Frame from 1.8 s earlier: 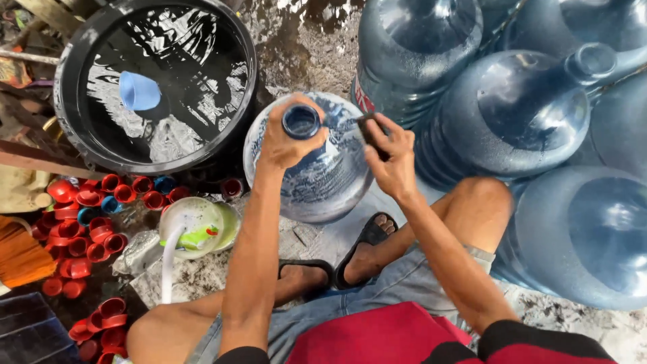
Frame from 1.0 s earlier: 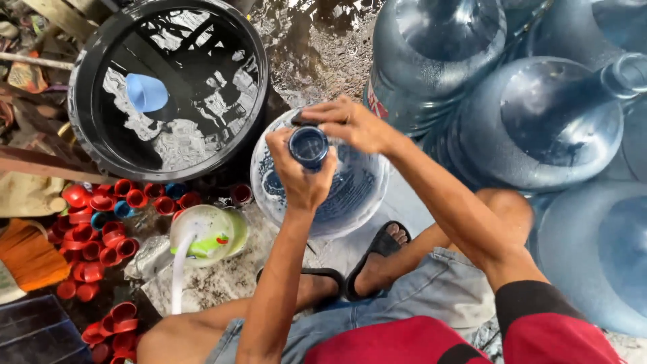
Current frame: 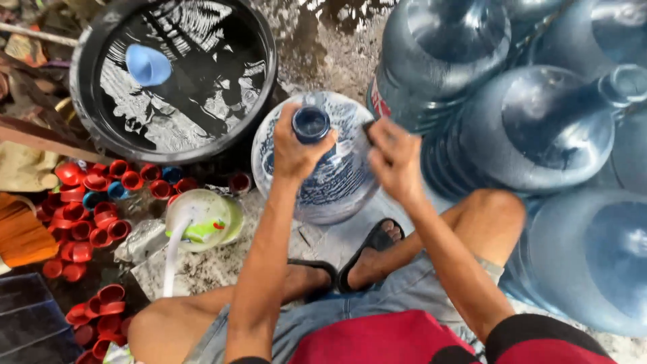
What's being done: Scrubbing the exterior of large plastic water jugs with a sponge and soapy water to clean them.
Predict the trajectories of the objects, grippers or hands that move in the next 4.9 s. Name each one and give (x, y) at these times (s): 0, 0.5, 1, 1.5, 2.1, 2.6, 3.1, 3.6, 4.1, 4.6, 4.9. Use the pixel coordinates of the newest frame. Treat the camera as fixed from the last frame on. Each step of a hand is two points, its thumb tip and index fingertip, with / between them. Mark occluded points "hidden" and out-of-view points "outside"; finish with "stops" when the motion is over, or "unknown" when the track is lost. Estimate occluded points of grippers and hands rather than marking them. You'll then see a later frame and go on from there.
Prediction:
large blue plastic water jug with blue label: (315, 159) (314, 161) (307, 162) (316, 154) (309, 165) (312, 157) (307, 153) stops
dark scrubbing sponge: (372, 129) (366, 133) (336, 167) (347, 163) (353, 159) (327, 175) (322, 208) (391, 170) (369, 190) (375, 167) (367, 122)
left hand: (337, 135)/(313, 117) (330, 122)/(319, 113) (321, 132)/(310, 127) (341, 100)/(302, 96) (320, 124)/(311, 115) (329, 132)/(322, 127) (323, 124)/(310, 118) (328, 125)/(313, 113) (322, 128)/(305, 109) (314, 123)/(295, 108) (317, 124)/(297, 105)
right hand: (367, 150)/(367, 127) (364, 157)/(363, 134) (337, 195)/(329, 167) (332, 184)/(331, 154) (345, 180)/(340, 156) (323, 201)/(317, 175) (323, 230)/(317, 216) (381, 187)/(396, 164) (355, 206)/(377, 184) (370, 179)/(384, 156) (373, 122)/(372, 102)

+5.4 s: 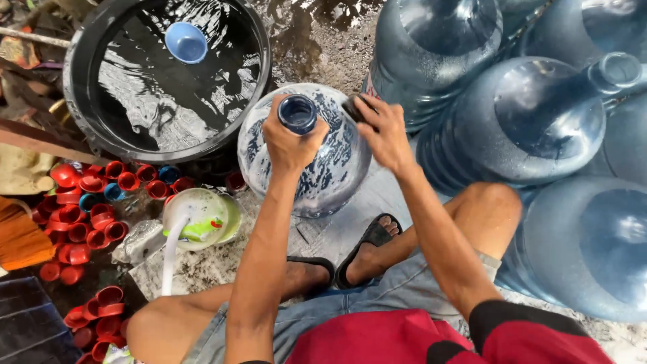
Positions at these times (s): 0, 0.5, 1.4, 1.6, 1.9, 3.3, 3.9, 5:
large blue plastic water jug with blue label: (304, 150) (305, 148) (306, 144) (307, 145) (306, 146) (309, 142) (303, 141) (268, 142)
dark scrubbing sponge: (357, 109) (359, 130) (347, 149) (372, 136) (365, 136) (364, 135) (324, 188) (255, 224)
left hand: (320, 119)/(304, 104) (323, 116)/(307, 101) (325, 99)/(308, 95) (329, 116)/(316, 103) (327, 110)/(318, 110) (327, 92)/(315, 89) (294, 151)/(288, 123) (258, 229)/(252, 220)
right hand: (357, 128)/(355, 101) (358, 151)/(351, 125) (352, 168)/(341, 142) (367, 151)/(371, 122) (361, 151)/(363, 123) (361, 155)/(358, 125) (325, 203)/(310, 184) (250, 109)/(254, 81)

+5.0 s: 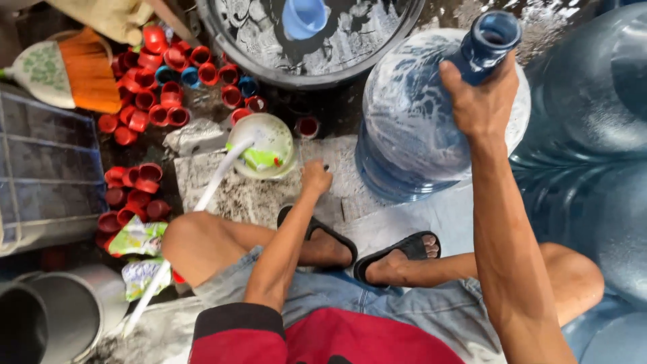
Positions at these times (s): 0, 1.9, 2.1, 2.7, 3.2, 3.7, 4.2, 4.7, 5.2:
large blue plastic water jug with blue label: (437, 113) (456, 128) (467, 134) (507, 123) (478, 115) (462, 112) (451, 109) (445, 106) (440, 110)
dark scrubbing sponge: (323, 169) (335, 184) (335, 184) (335, 184) (335, 184) (335, 184) (322, 166) (280, 118) (273, 125)
light blue plastic water scoop: (304, 15) hidden hidden (362, 13) (347, 9) (324, 2) outside stops
right hand: (445, 67)/(476, 39) (441, 88)/(514, 41) (452, 102)/(506, 63) (480, 124)/(550, 77) (459, 69)/(514, 32) (449, 67)/(499, 32) (454, 87)/(492, 63) (437, 83)/(476, 66) (437, 75)/(479, 66)

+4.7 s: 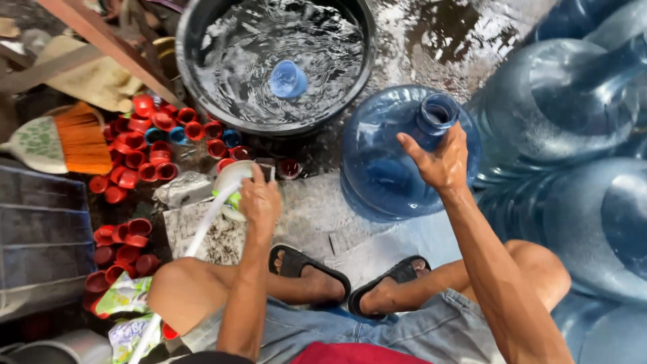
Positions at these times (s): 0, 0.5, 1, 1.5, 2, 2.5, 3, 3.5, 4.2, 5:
large blue plastic water jug with blue label: (406, 152) (404, 154) (403, 160) (407, 164) (390, 178) (397, 161) (413, 172) (397, 168) (404, 168) (399, 162)
dark scrubbing sponge: (264, 173) (260, 177) (262, 187) (260, 185) (281, 182) (313, 178) (367, 173) (351, 166) (346, 139) (344, 146)
left hand: (273, 183)/(255, 168) (269, 187)/(269, 185) (269, 188)/(267, 186) (269, 183)/(266, 176) (257, 180)/(261, 181) (317, 167)/(303, 145) (370, 174)/(356, 153) (353, 168)/(338, 146) (358, 148)/(353, 127) (366, 159)/(361, 137)
right hand: (396, 134)/(427, 117) (396, 127)/(431, 116) (388, 130)/(424, 110) (405, 133)/(425, 108) (456, 115)/(460, 99) (473, 110)/(482, 105) (492, 125)/(502, 124) (475, 124)/(487, 123) (487, 150)/(492, 136) (491, 150)/(489, 138)

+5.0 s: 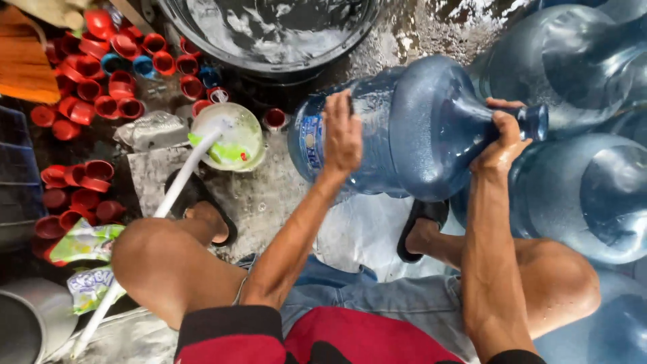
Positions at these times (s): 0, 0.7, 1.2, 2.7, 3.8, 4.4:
dark scrubbing sponge: (349, 105) hidden hidden (366, 110) (347, 101) (343, 123)
left hand: (363, 123)/(361, 97) (378, 147)/(368, 119) (379, 146)/(368, 117) (364, 121)/(361, 95) (352, 120)/(346, 89) (355, 136)/(354, 108)
right hand: (501, 125)/(500, 110) (505, 126)/(498, 112) (504, 124)/(505, 115) (495, 139)/(509, 127) (491, 133)/(501, 119) (494, 125)/(493, 115)

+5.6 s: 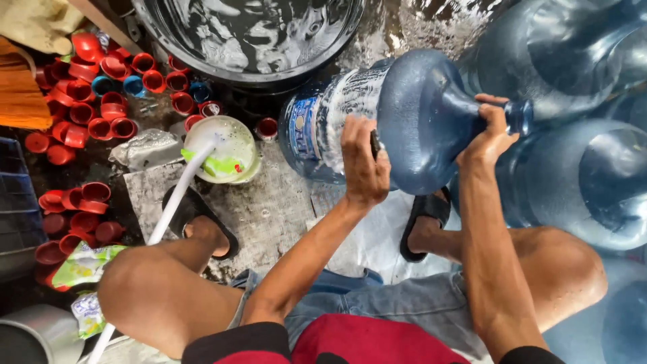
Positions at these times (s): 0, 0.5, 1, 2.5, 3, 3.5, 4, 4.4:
large blue plastic water jug with blue label: (389, 121) (392, 115) (388, 122) (380, 128) (382, 146) (369, 177) (346, 184) (347, 171)
dark scrubbing sponge: (375, 144) (352, 118) (331, 103) (324, 98) (301, 138) (303, 169) (295, 176) (294, 175)
left hand: (371, 140)/(359, 114) (366, 132)/(355, 111) (345, 113)/(343, 91) (332, 107)/(321, 83) (297, 132)/(297, 105) (305, 162)/(299, 134) (297, 171)/(283, 149) (302, 166)/(285, 150)
right hand: (485, 104)/(485, 98) (490, 106)/(492, 103) (482, 111)/(490, 103) (471, 117)/(481, 98) (468, 68)/(462, 50) (384, 68)/(384, 76) (374, 109)/(376, 95) (383, 162)/(393, 148)

